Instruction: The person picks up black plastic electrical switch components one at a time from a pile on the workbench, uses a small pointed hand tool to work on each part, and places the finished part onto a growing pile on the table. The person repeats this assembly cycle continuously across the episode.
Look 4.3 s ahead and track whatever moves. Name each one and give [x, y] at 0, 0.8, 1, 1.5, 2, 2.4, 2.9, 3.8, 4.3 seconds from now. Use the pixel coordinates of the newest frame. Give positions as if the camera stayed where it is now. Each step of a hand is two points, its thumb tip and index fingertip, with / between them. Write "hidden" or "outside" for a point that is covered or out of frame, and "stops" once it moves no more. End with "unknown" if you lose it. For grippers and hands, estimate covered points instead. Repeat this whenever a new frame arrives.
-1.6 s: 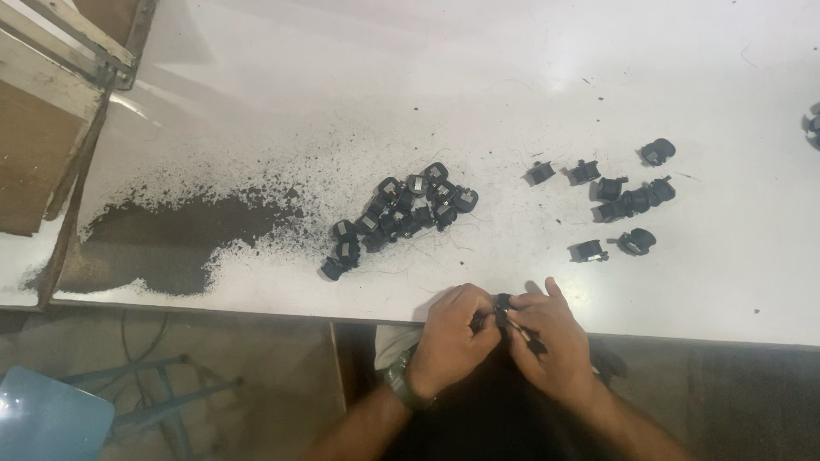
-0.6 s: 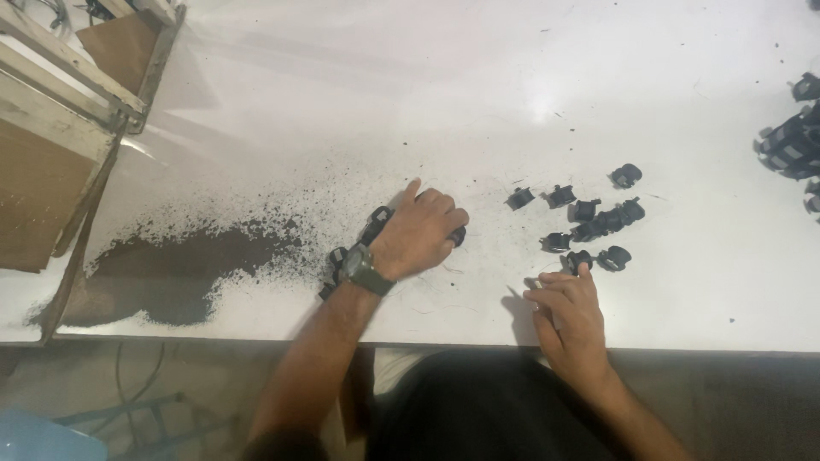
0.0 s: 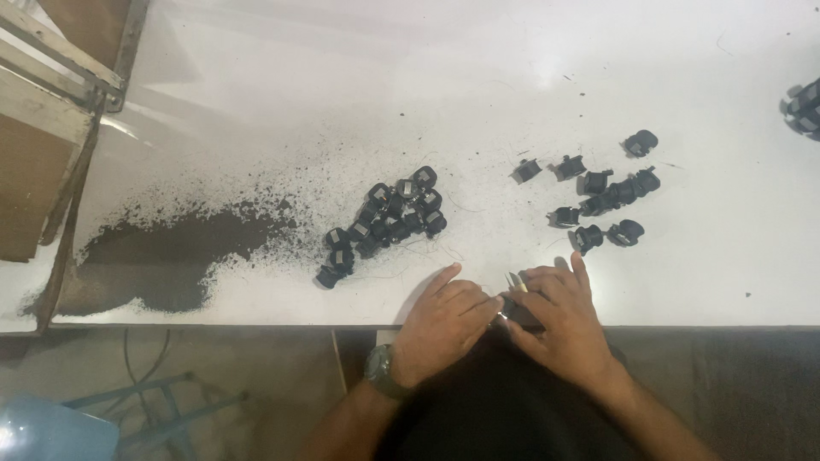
small pointed snips: [516, 283] [524, 333] [519, 333] [517, 336] [517, 344] [509, 342] [511, 292] [514, 293] [528, 306]
left hand: [489, 321]/[498, 303] [490, 318]/[488, 306] [487, 322]/[487, 311] [486, 322]/[489, 312] [484, 315]/[484, 312] [476, 322]/[482, 314] [469, 315]/[467, 294] [490, 312]/[487, 301] [478, 320]/[471, 316]
right hand: [507, 324]/[509, 295] [514, 330]/[517, 317] [510, 330]/[514, 315] [505, 332]/[509, 317] [504, 339]/[509, 331] [501, 335]/[498, 324] [499, 329]/[501, 297] [507, 331]/[505, 300] [512, 331]/[514, 304]

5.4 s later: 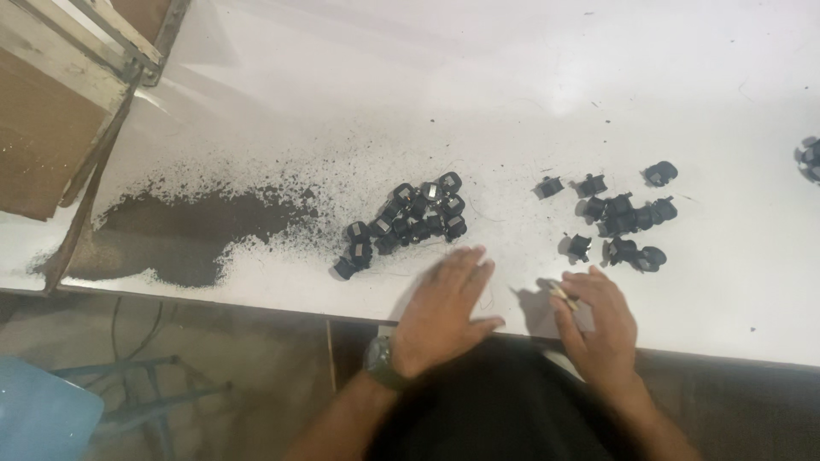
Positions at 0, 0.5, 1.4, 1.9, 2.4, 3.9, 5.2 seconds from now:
small pointed snips: [562, 296] [567, 291] [531, 297] [530, 284] [532, 321] [518, 335] [520, 285]
black plastic switch component: [455, 227] [462, 223] [504, 287] [515, 298] [509, 296] [500, 300] [502, 305]
left hand: [500, 323]/[486, 263] [470, 239]/[462, 233] [472, 351]/[461, 327] [496, 303]/[506, 286] [501, 307]/[496, 293] [487, 306]/[488, 299] [488, 311]/[486, 304]
right hand: [562, 298]/[571, 284] [563, 295]/[571, 279] [515, 301]/[525, 283] [507, 309]/[520, 284] [524, 321]/[533, 303] [507, 326]/[506, 316] [505, 318]/[513, 289]

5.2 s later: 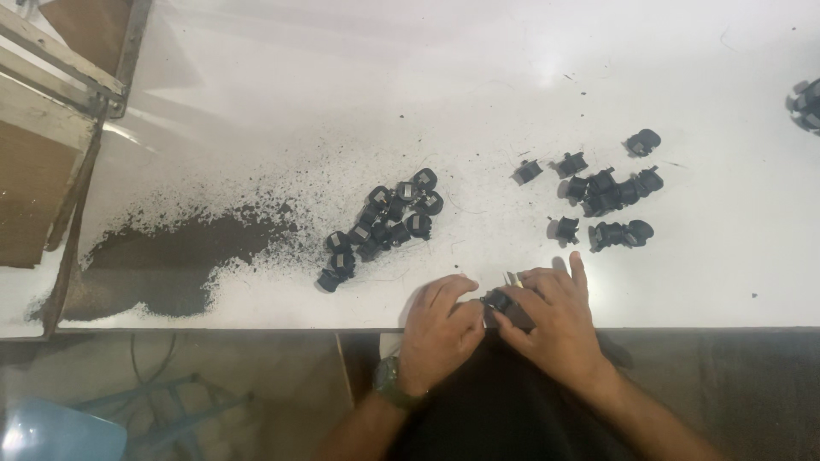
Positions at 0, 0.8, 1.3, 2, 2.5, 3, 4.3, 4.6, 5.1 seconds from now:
small pointed snips: [512, 280] [514, 289] [521, 340] [577, 273] [525, 266] [533, 275] [524, 322] [522, 328] [522, 335]
black plastic switch component: [496, 302] [499, 310] [503, 312] [563, 241] stops
black plastic switch component: [419, 225] [419, 225] [419, 225] [422, 230] [482, 272] [502, 285] [503, 297] stops
left hand: [479, 314]/[476, 307] [479, 313]/[477, 305] [490, 320]/[482, 318] [421, 250]/[408, 232] [479, 273]/[465, 276] [503, 303]/[499, 275] [497, 316]/[489, 302] [488, 318]/[484, 305] [496, 321]/[494, 310]
right hand: [500, 317]/[505, 286] [503, 325]/[505, 296] [512, 337]/[515, 321] [571, 282]/[579, 269] [518, 305]/[516, 278] [525, 303]/[527, 285] [517, 324]/[524, 305] [513, 325]/[515, 308] [511, 328]/[512, 312]

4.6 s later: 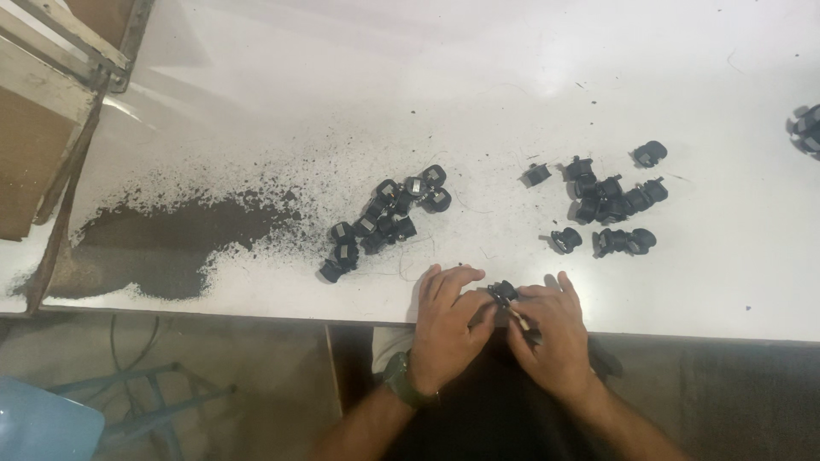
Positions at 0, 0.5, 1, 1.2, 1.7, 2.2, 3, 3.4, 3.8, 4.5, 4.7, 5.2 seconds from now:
small pointed snips: [521, 321] [521, 328] [519, 333] [518, 331] [525, 296] [520, 285] [517, 285] [517, 286] [523, 334] [516, 338] [541, 296] [549, 286]
black plastic switch component: [502, 293] [504, 294] [499, 293] [500, 294] [498, 296] [498, 299] [502, 304] [496, 303] [501, 305] [497, 307] [534, 273] [586, 255]
black plastic switch component: [404, 228] [404, 228] [404, 228] [404, 228] [404, 228] [404, 228] [404, 228] [404, 228] [404, 228] [404, 228] [404, 228] [436, 256]
left hand: [490, 310]/[487, 297] [497, 313]/[497, 303] [489, 306]/[488, 298] [488, 306]/[488, 299] [484, 311]/[470, 293] [477, 306]/[471, 296] [497, 308]/[494, 299] [479, 304]/[478, 296] [489, 314]/[482, 309] [483, 317]/[478, 312] [459, 300]/[456, 288] [402, 232]/[409, 217]
right hand: [513, 318]/[516, 302] [510, 322]/[513, 306] [508, 325]/[513, 314] [508, 321]/[511, 311] [519, 316]/[512, 297] [506, 317]/[513, 290] [507, 321]/[512, 290] [505, 320]/[511, 291] [508, 329]/[514, 311] [502, 333]/[502, 319] [535, 295]/[541, 281] [552, 306]/[545, 292]

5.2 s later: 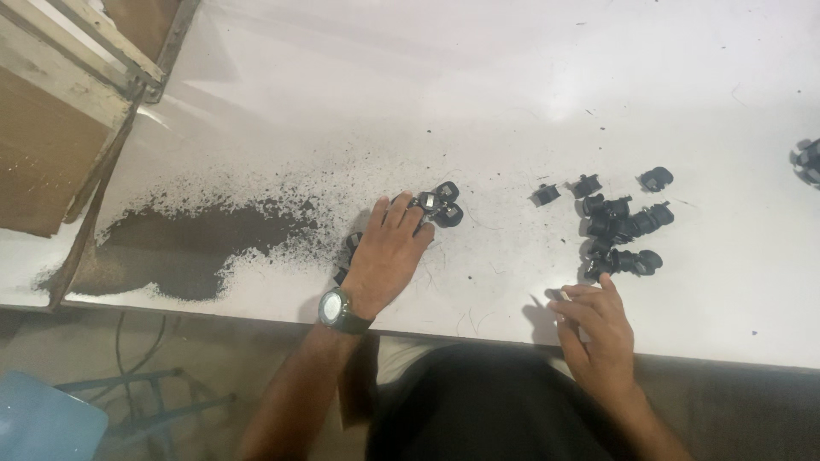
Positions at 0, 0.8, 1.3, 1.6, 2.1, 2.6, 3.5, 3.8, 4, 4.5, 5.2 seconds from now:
small pointed snips: [559, 297] [523, 290] [526, 297] [526, 299] [528, 298] [521, 340] [521, 352] [515, 351] [513, 350] [527, 327] [520, 301]
black plastic switch component: [448, 267] [500, 313] [504, 314] [513, 320] [503, 314] [502, 311] [500, 312] stops
left hand: [419, 240]/[427, 227] [495, 329]/[507, 293] [503, 339]/[501, 328] [492, 339]/[499, 313] [488, 333]/[485, 320] [489, 324]/[487, 313] [485, 320]/[485, 315] [484, 320]/[484, 313] [481, 324]/[484, 314] [471, 327]/[467, 318] [488, 323]/[488, 317]
right hand: [562, 316]/[555, 302] [510, 332]/[516, 298] [512, 331]/[524, 307] [508, 330]/[525, 308] [509, 333]/[525, 312] [510, 340]/[514, 324] [509, 342]/[513, 332] [504, 339]/[507, 332] [503, 338]/[504, 331] [519, 343]/[513, 330] [506, 334]/[516, 309]

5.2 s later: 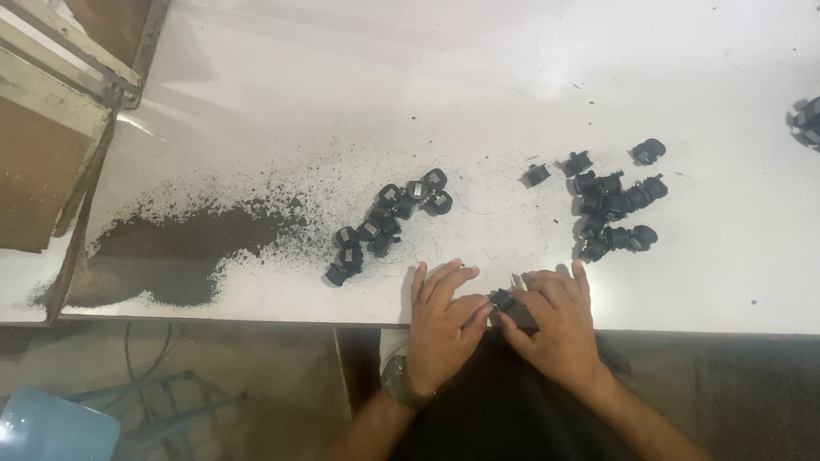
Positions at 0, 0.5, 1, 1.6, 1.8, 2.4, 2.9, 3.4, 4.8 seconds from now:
small pointed snips: [519, 283] [515, 287] [513, 291] [510, 293] [509, 295] [520, 336] [518, 340] [569, 257] [518, 281]
black plastic switch component: [501, 301] [497, 305] [495, 310] [498, 312] [497, 313] [498, 313] [499, 311] [570, 240] [564, 231]
black plastic switch component: [438, 202] [438, 202] [438, 202] [438, 202] [438, 202] [438, 202] [438, 202] [438, 206] [493, 302]
left hand: [486, 308]/[485, 301] [477, 303]/[476, 298] [471, 312]/[470, 307] [484, 319]/[483, 312] [484, 310]/[481, 301] [484, 318]/[476, 312] [487, 324]/[481, 316] [457, 216]/[422, 224] [481, 320]/[479, 305]
right hand: [506, 317]/[514, 291] [502, 324]/[509, 297] [500, 325]/[507, 301] [498, 329]/[504, 302] [499, 330]/[503, 304] [509, 332]/[512, 318] [506, 335]/[505, 321] [567, 263]/[572, 252] [504, 319]/[512, 296]

